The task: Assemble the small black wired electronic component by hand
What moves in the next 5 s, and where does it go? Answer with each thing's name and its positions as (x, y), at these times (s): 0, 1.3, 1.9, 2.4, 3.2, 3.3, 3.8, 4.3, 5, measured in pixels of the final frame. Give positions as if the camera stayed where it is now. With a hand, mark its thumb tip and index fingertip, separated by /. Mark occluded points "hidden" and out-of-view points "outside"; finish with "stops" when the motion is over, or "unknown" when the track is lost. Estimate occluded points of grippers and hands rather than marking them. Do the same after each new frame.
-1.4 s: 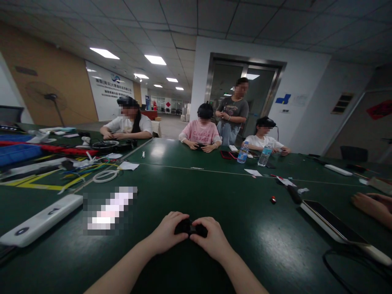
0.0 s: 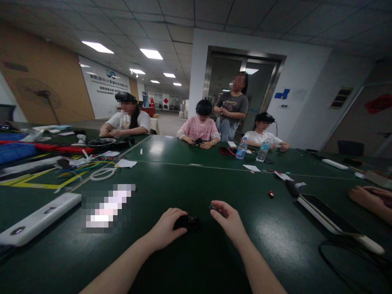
small dark metallic insert: (214, 207) (198, 219) (191, 225) (191, 224) (193, 220) stops
right hand: (211, 211)/(211, 203) (198, 223)/(197, 216) (192, 232)/(189, 222) (191, 230)/(188, 222) (197, 228)/(194, 220) stops

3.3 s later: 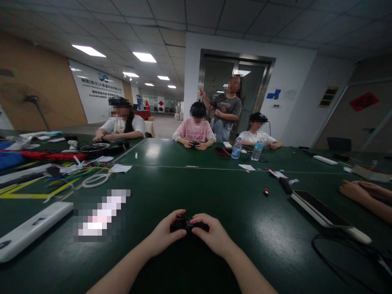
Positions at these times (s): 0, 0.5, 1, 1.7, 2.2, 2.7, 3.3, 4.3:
left hand: (184, 232)/(187, 212) (186, 233)/(188, 218) (187, 232)/(187, 220) (186, 232)/(186, 212) (186, 232)/(187, 216) (187, 232)/(188, 220) stops
right hand: (193, 230)/(190, 224) (193, 230)/(189, 224) (193, 230)/(189, 223) (193, 229)/(189, 222) (193, 230)/(188, 221) (193, 230)/(188, 220) (193, 231)/(188, 220) (192, 230)/(192, 212)

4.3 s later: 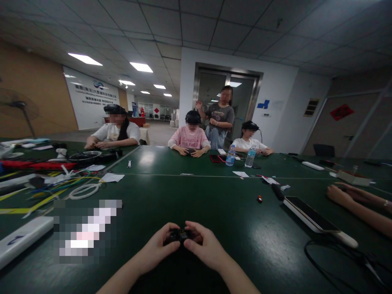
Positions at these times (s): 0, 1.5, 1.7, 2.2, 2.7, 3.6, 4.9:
right hand: (185, 241)/(186, 222) (186, 244)/(185, 225) (186, 243)/(182, 230) (186, 244)/(182, 232) (189, 241)/(184, 227) (183, 244)/(181, 233) (188, 236)/(186, 228)

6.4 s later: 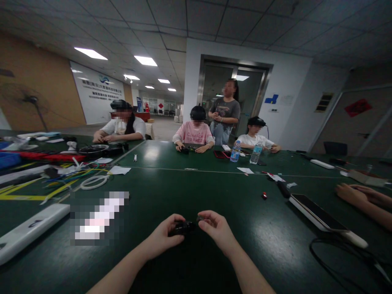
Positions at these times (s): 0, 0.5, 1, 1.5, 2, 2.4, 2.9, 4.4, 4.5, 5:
small dark metallic insert: (199, 219) (188, 232) stops
right hand: (198, 222)/(197, 216) (187, 238)/(185, 229) (190, 238)/(187, 221) (191, 238)/(187, 228) (191, 238)/(187, 227) (190, 238)/(186, 227) (191, 236)/(187, 220) (191, 237)/(188, 225) (191, 237)/(188, 226) (189, 237)/(187, 223)

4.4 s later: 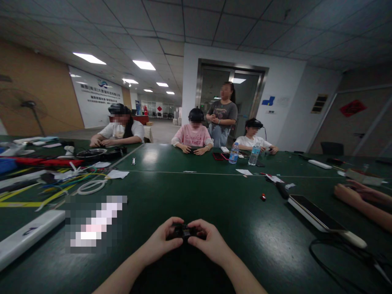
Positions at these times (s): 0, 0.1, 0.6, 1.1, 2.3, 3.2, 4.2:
small dark metallic insert: (187, 232) (187, 233) (187, 232) (187, 233) (198, 222) (209, 212) (198, 222)
right hand: (189, 241)/(187, 229) (189, 241)/(187, 230) (188, 241)/(186, 227) (186, 243)/(184, 232) (198, 226)/(196, 218) (208, 216)/(207, 208) (197, 226)/(196, 218)

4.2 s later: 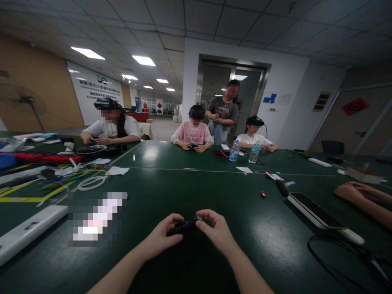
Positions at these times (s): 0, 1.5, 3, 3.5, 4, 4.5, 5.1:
small dark metallic insert: (198, 219) (187, 228) stops
right hand: (197, 222)/(196, 215) (191, 236)/(187, 227) stops

